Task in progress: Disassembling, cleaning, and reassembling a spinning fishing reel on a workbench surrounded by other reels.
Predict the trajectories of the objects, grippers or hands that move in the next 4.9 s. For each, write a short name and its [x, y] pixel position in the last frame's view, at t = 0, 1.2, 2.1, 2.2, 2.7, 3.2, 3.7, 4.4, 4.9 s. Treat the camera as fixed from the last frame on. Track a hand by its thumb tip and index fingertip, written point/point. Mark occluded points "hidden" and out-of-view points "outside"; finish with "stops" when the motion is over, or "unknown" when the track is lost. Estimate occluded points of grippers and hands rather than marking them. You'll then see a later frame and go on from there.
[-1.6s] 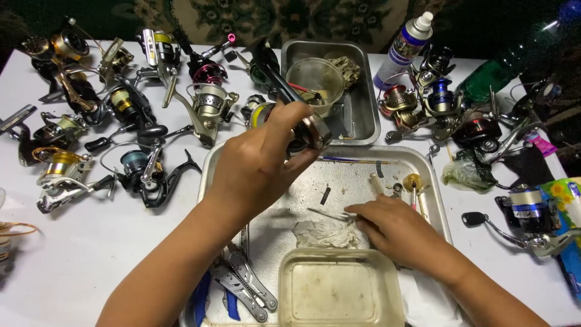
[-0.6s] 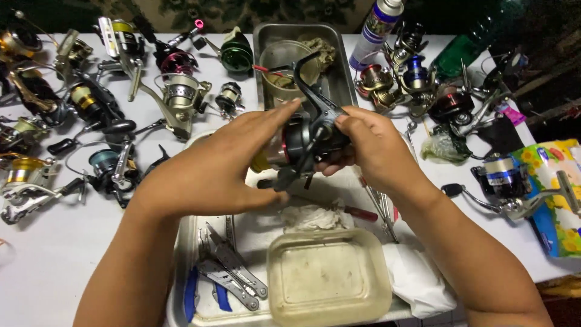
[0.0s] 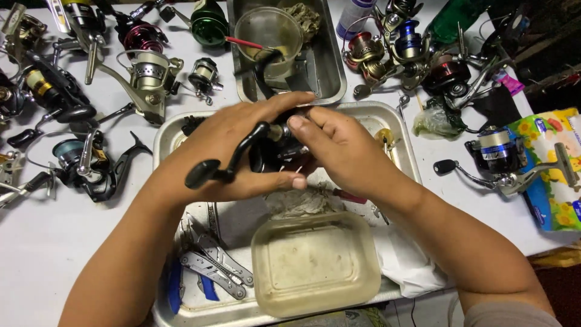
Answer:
black and silver spinning reel with yellow line: [277, 141] [247, 115] [262, 123] [261, 123] [262, 122] [264, 122] [267, 124] [265, 126] [265, 120]
red-handled screwdriver: [340, 193] [388, 150] [360, 148] [359, 148] [361, 151] [361, 155] [364, 158] [355, 164] [356, 154]
left hand: [305, 186]/[311, 96] [279, 131]/[275, 82] [293, 143]/[289, 95] [292, 144]/[289, 94] [293, 144]/[289, 92] [297, 146]/[291, 95] [298, 148]/[294, 101] [294, 151]/[285, 103] [291, 147]/[281, 92]
right hand: [294, 123]/[299, 145] [407, 158]/[390, 153] [393, 174]/[382, 153] [393, 176]/[380, 153] [392, 175]/[382, 153] [391, 182]/[379, 157] [394, 189]/[381, 161] [386, 192]/[365, 162] [384, 180]/[361, 151]

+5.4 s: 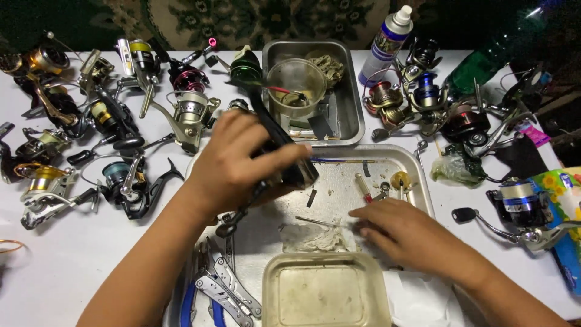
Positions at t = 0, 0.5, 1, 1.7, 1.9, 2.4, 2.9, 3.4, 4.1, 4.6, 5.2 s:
black and silver spinning reel with yellow line: [280, 159] [305, 158] [338, 134] [392, 127] [374, 143] [400, 133] [433, 120] [407, 123] [358, 113] [342, 113] [336, 125]
left hand: [298, 159]/[307, 148] [338, 200]/[348, 214] [285, 68]/[314, 87] [297, 198]/[334, 188] [341, 219]/[370, 205] [329, 170]/[346, 155] [318, 190]/[339, 180] [275, 153]/[279, 149] [311, 165]/[324, 149] [306, 165]/[311, 153] [302, 169]/[306, 159]
right hand: [362, 232]/[350, 218] [350, 158]/[345, 160] [409, 104]/[409, 143] [508, 121]/[477, 168] [469, 144]/[447, 185] [490, 179]/[464, 213] [557, 200]/[498, 225] [506, 196]/[474, 223] [482, 115]/[462, 160] [452, 116]/[442, 158] [441, 119]/[432, 162]

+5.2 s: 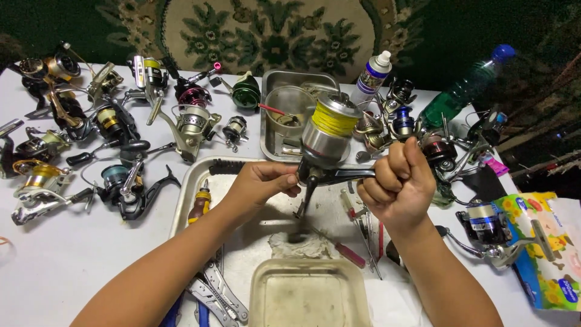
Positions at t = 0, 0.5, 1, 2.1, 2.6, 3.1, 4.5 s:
black and silver spinning reel with yellow line: [327, 141] [328, 140] [349, 126] [372, 128] [382, 129] [399, 127] [437, 121]
left hand: [295, 179]/[299, 171] [294, 179]/[298, 172] [296, 187]/[309, 152] [298, 147]/[299, 140] [286, 150]/[287, 156] [306, 195]/[320, 185] [277, 164]/[280, 161]
right hand: [413, 139]/[406, 175] [411, 142]/[406, 176] [433, 142]/[418, 177] [452, 154]/[428, 188] [461, 166]/[434, 198] [487, 165]/[453, 197] [544, 170]/[499, 206]

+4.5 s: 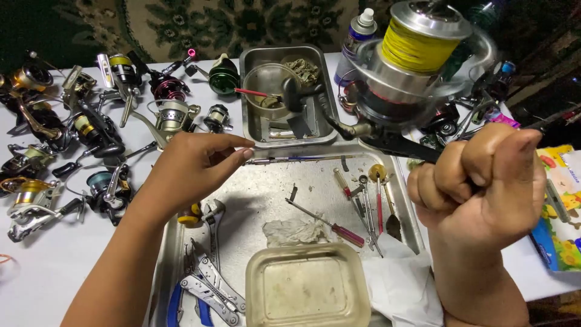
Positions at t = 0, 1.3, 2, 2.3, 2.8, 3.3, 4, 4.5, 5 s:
black and silver spinning reel with yellow line: [404, 86] [410, 89] [358, 113] [373, 104] [377, 98] [415, 86] [445, 79] [442, 87] [385, 104]
left hand: [248, 154]/[254, 150] [258, 168]/[264, 157] [290, 145]/[291, 115] [294, 152]/[292, 132] [280, 128]/[278, 129] [277, 203]/[283, 176] [268, 182]/[273, 177] [266, 182]/[272, 177] [263, 171]/[267, 167]
right hand: [531, 134]/[485, 179] [554, 140]/[497, 186] [436, 148]/[415, 186] [458, 140]/[429, 175] [472, 148]/[440, 187] [532, 124]/[477, 166] [579, 128]/[508, 166] [579, 127]/[507, 166] [518, 116]/[475, 164]

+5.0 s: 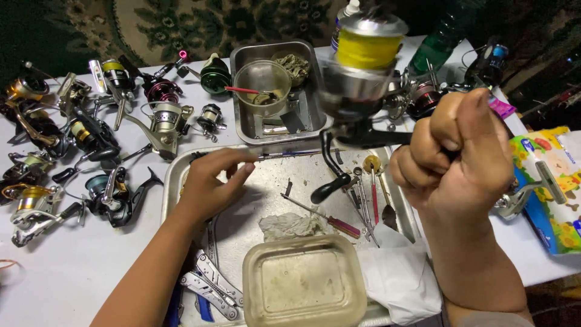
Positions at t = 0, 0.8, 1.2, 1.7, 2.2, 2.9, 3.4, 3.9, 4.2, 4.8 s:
black and silver spinning reel with yellow line: [359, 91] [263, 149] [268, 160] [284, 170] [281, 165] [289, 176] [285, 179] [269, 164] [249, 147] [270, 148]
left hand: [253, 166]/[257, 162] [253, 153]/[262, 140] [265, 167]/[270, 159] [285, 180]/[284, 157] [277, 170]/[288, 154] [285, 182]/[290, 171] [268, 181]/[293, 166] [256, 167]/[273, 159] [235, 145]/[246, 142] [248, 152]/[263, 151]
right hand: [483, 94]/[450, 145] [321, 138]/[317, 144] [285, 154]/[273, 153] [301, 151]/[301, 152] [295, 165]/[284, 171] [310, 144]/[310, 147] [317, 138]/[324, 140] [382, 87]/[366, 116] [314, 135]/[323, 79] [317, 116]/[309, 121]

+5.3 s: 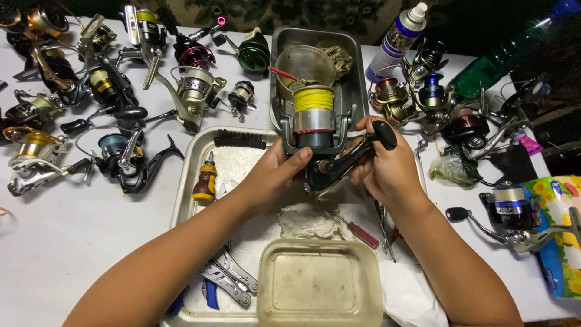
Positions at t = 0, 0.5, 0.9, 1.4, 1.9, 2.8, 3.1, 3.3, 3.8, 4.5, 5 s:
black and silver spinning reel with yellow line: [316, 134] [317, 134] [264, 110] [266, 106] [271, 114] [260, 109] [258, 105] [262, 108] [285, 114] [259, 106] [273, 117]
crumpled stained white rag: [310, 223] [310, 223] [310, 223] [313, 197] [308, 141] [291, 140] [285, 147] [305, 141] [326, 169] [382, 109] [365, 164]
left hand: [311, 146]/[315, 139] [312, 151]/[329, 143] [272, 124]/[283, 101] [274, 124]/[284, 114] [268, 116]/[287, 107] [258, 113]/[284, 104] [254, 110]/[289, 103] [252, 114]/[289, 105] [279, 118]/[298, 115] [247, 97]/[286, 107] [248, 119]/[293, 124]
right hand: [373, 119]/[359, 128] [383, 117]/[368, 124] [349, 147]/[346, 141] [333, 193]/[333, 195] [303, 136]/[304, 130] [285, 164]/[285, 165] [294, 155]/[292, 157] [313, 129]/[312, 127] [329, 141]/[324, 133] [400, 97]/[389, 79] [358, 133]/[336, 108]

